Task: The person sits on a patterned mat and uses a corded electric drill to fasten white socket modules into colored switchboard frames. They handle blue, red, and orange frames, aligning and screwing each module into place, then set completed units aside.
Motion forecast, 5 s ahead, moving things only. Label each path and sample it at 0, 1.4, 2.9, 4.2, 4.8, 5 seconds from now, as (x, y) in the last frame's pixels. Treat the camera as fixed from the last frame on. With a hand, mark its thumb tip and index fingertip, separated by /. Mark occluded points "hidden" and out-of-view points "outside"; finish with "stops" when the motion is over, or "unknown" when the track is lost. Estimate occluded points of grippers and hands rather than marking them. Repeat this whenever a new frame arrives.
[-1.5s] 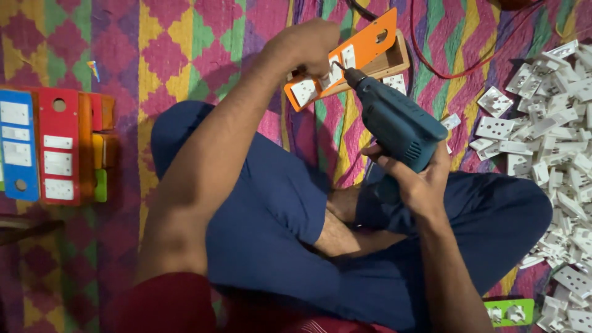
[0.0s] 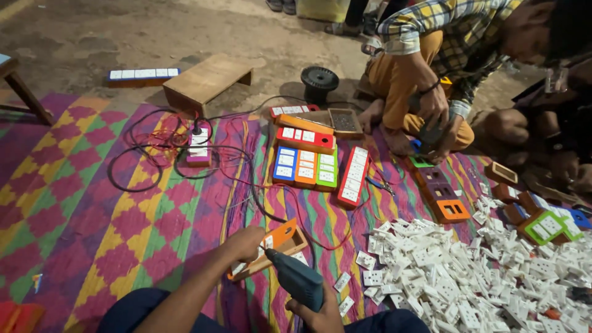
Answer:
teal corded electric drill: (298, 279) (299, 286) (295, 283) (297, 286) (294, 289) (285, 296)
left hand: (251, 251)/(256, 244) (245, 253)/(252, 243) (250, 251)/(255, 237) (246, 263)/(249, 258) (243, 256)/(248, 252) (239, 253)/(249, 249)
right hand: (291, 304)/(300, 276) (298, 315)/(306, 278) (291, 308)/(303, 276) (298, 313)/(304, 279) (297, 319)/(303, 278) (294, 327)/(295, 283)

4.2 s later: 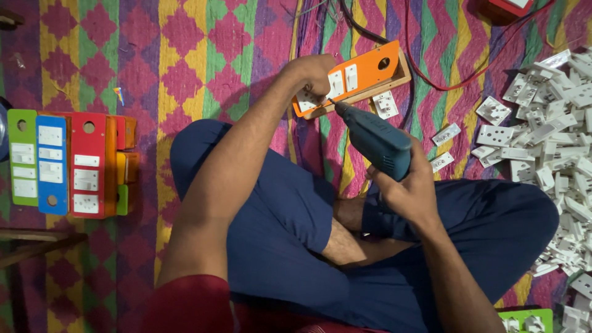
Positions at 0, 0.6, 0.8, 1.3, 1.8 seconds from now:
teal corded electric drill: (376, 141) (373, 144) (360, 150) (358, 150) (346, 155)
left hand: (319, 98)/(322, 91) (315, 90)/(321, 84) (311, 85)/(322, 81) (314, 93)/(319, 85) (319, 99)/(317, 87)
right hand: (372, 169)/(387, 133) (370, 176)/(386, 134) (365, 183)/(375, 138) (363, 184)/(374, 137) (350, 192)/(364, 143)

